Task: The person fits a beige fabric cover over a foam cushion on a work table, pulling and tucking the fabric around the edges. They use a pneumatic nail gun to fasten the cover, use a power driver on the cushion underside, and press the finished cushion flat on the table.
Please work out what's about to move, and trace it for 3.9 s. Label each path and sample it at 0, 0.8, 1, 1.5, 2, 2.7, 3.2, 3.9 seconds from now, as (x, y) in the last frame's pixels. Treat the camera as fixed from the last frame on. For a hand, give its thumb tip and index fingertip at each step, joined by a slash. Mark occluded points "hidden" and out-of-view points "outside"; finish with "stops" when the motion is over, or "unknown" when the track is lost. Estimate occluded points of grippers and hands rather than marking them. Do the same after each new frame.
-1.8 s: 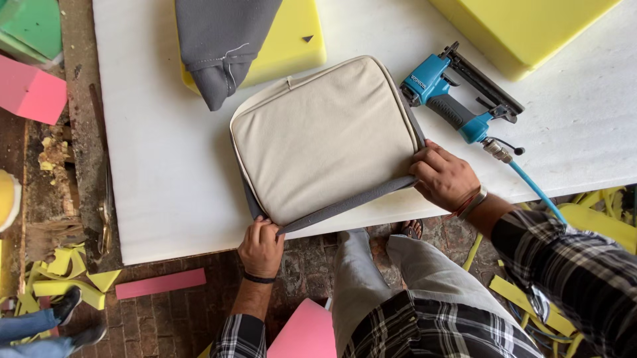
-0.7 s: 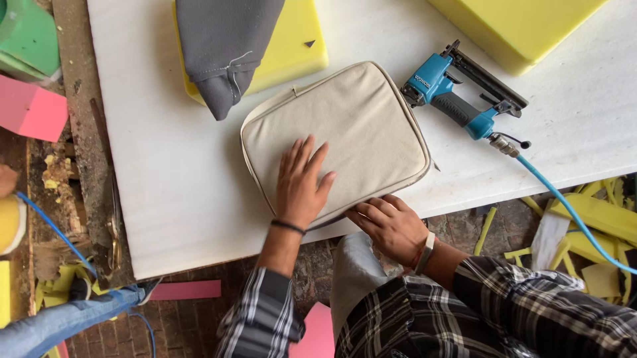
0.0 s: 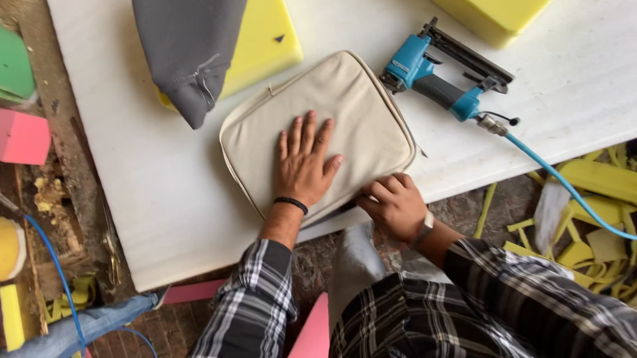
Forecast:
cushion with beige fabric cover: (317, 139) (306, 160) (302, 162) (303, 149) (304, 153) (305, 160) (299, 156) (288, 194)
left hand: (340, 158)/(328, 118) (349, 220)/(373, 194) (347, 223)/(370, 195) (379, 163)/(392, 161) (391, 161)/(396, 161) (387, 156)/(402, 155) (362, 188)/(365, 146) (337, 123)/(340, 121)
right hand: (370, 210)/(354, 198) (375, 220)/(366, 201) (389, 209)/(379, 195) (388, 197)/(395, 163) (390, 196)/(395, 182) (387, 199)/(393, 172) (397, 160)/(398, 156) (350, 128)/(353, 141)

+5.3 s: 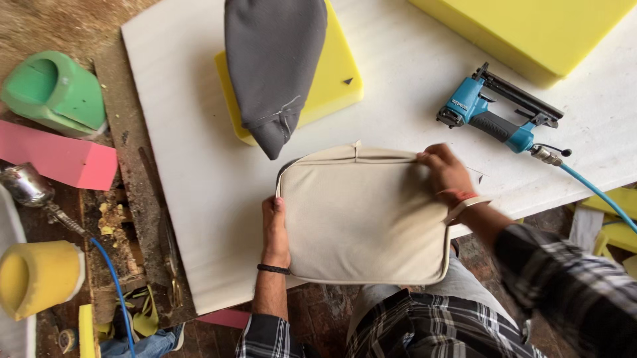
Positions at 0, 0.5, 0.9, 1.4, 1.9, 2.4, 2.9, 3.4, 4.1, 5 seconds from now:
cushion with beige fabric cover: (363, 217) (403, 214) (424, 212) (436, 215) (401, 172) (440, 229) (436, 228) (466, 234) (453, 217) (437, 166)
left hand: (280, 198)/(284, 194) (360, 161)/(345, 124) (378, 116)/(366, 122) (389, 139)/(380, 118) (265, 190)/(257, 133) (411, 194)/(397, 153) (383, 139)/(389, 142) (413, 136)/(400, 127) (449, 166)/(468, 160) (310, 185)/(320, 169)
right hand: (424, 155)/(425, 156) (419, 143)/(402, 99) (437, 113)/(431, 116) (447, 114)/(433, 125) (498, 79)/(474, 81) (445, 160)/(423, 130) (452, 151)/(444, 143) (445, 143)/(438, 146) (435, 99)/(436, 108) (551, 61)/(528, 79)

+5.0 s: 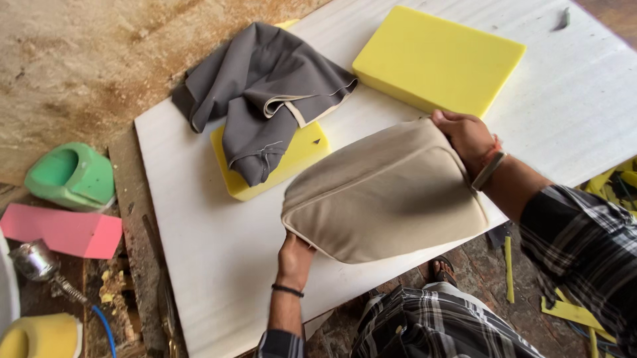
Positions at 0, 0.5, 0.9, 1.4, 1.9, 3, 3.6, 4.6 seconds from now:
cushion with beige fabric cover: (383, 194) (350, 206) (352, 212) (342, 202) (350, 203) (356, 185) (342, 188) (351, 190)
left hand: (289, 223)/(297, 210) (318, 195)/(304, 178) (362, 195)/(345, 175) (323, 155)/(308, 151) (333, 155)/(325, 158) (327, 175)/(324, 158) (308, 149)/(300, 151) (319, 133)/(321, 152)
right hand: (436, 113)/(427, 125) (386, 163)/(370, 163) (387, 184)/(374, 172) (354, 143)/(360, 138) (340, 123)/(342, 132) (359, 167)/(358, 154) (330, 146)/(346, 128) (342, 138)/(352, 139)

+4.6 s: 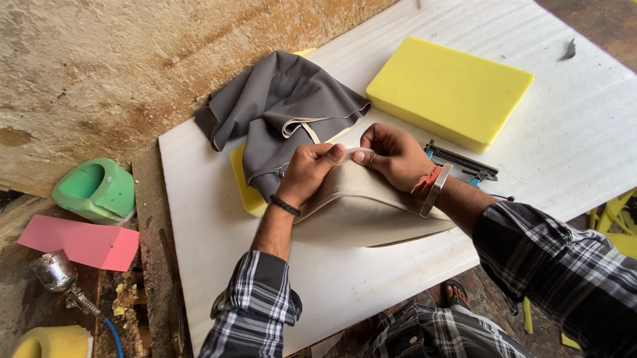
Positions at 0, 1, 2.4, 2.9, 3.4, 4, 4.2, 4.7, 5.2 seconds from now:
cushion with beige fabric cover: (363, 204) (377, 226) (343, 228) (343, 225) (362, 220) (349, 223) (348, 224) (365, 232) (365, 223)
blue pneumatic nail gun: (459, 166) (459, 166) (459, 166) (459, 166) (446, 165) (375, 228) (392, 218) (451, 204) (452, 199)
left hand: (335, 151)/(335, 169) (362, 204)/(329, 181) (326, 196)/(314, 171) (324, 222)/(316, 188) (344, 229)/(335, 186) (336, 236)/(324, 189) (339, 237)/(320, 186) (366, 171)/(357, 142) (364, 179)/(359, 140)
right hand: (355, 156)/(364, 156) (383, 226)/(374, 220) (341, 197)/(331, 206) (327, 208)/(330, 229) (440, 190)/(439, 162) (379, 251)/(381, 242) (390, 232)/(395, 223) (389, 142)/(376, 153) (398, 191)/(413, 191)

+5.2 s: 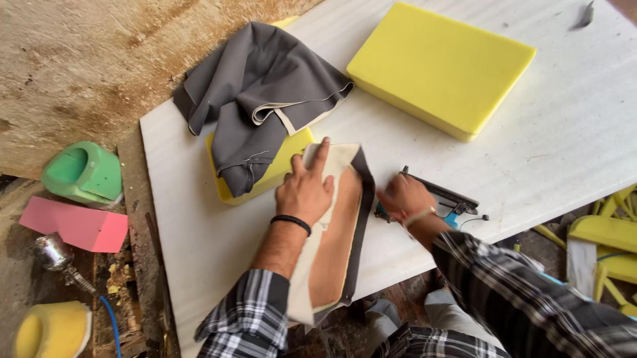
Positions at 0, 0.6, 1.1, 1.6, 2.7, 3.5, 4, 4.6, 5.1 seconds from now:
cushion with beige fabric cover: (328, 231) (323, 232) (318, 236) (331, 194) (308, 196) (312, 195) (316, 192) stops
blue pneumatic nail gun: (428, 204) (380, 188) (360, 209) (419, 209) (417, 206) (344, 245) (348, 223) (336, 248) (370, 188)
left hand: (330, 181)/(324, 137) (321, 180)/(314, 139) (315, 178)/(304, 140) (305, 199)/(300, 177) (299, 270)/(266, 234) (274, 228)/(262, 202) (303, 233)/(282, 195) (309, 279)/(276, 197) (315, 268)/(291, 195)
right hand: (375, 189)/(393, 187) (380, 200)/(377, 195) (363, 224)/(365, 214) (331, 249)/(325, 256) (408, 227)/(409, 190) (345, 261)/(361, 260) (346, 234)/(350, 223) (338, 263)/(350, 259) (366, 194)/(378, 193)

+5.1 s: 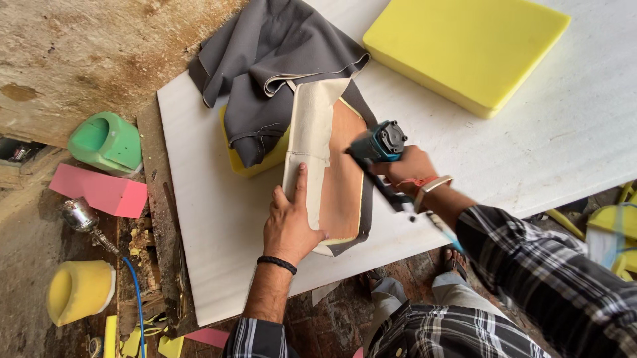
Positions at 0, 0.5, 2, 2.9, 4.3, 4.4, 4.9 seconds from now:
cushion with beige fabric cover: (328, 166) (366, 166) (322, 197) (326, 198) (318, 157) (305, 160) (296, 165)
blue pneumatic nail gun: (381, 161) (459, 166) (459, 166) (417, 156) (400, 173) stops
left hand: (322, 237)/(301, 164) (362, 228)/(338, 189) (326, 131)/(312, 101) (330, 143)/(320, 104) (257, 188)/(276, 189) (254, 187)/(273, 189) (270, 227)/(247, 205)
right hand: (377, 167)/(390, 167) (389, 179)/(364, 152) (342, 112)/(332, 128) (408, 177)/(427, 158) (271, 235)/(274, 236) (270, 235)/(274, 238) (279, 242)/(285, 240)

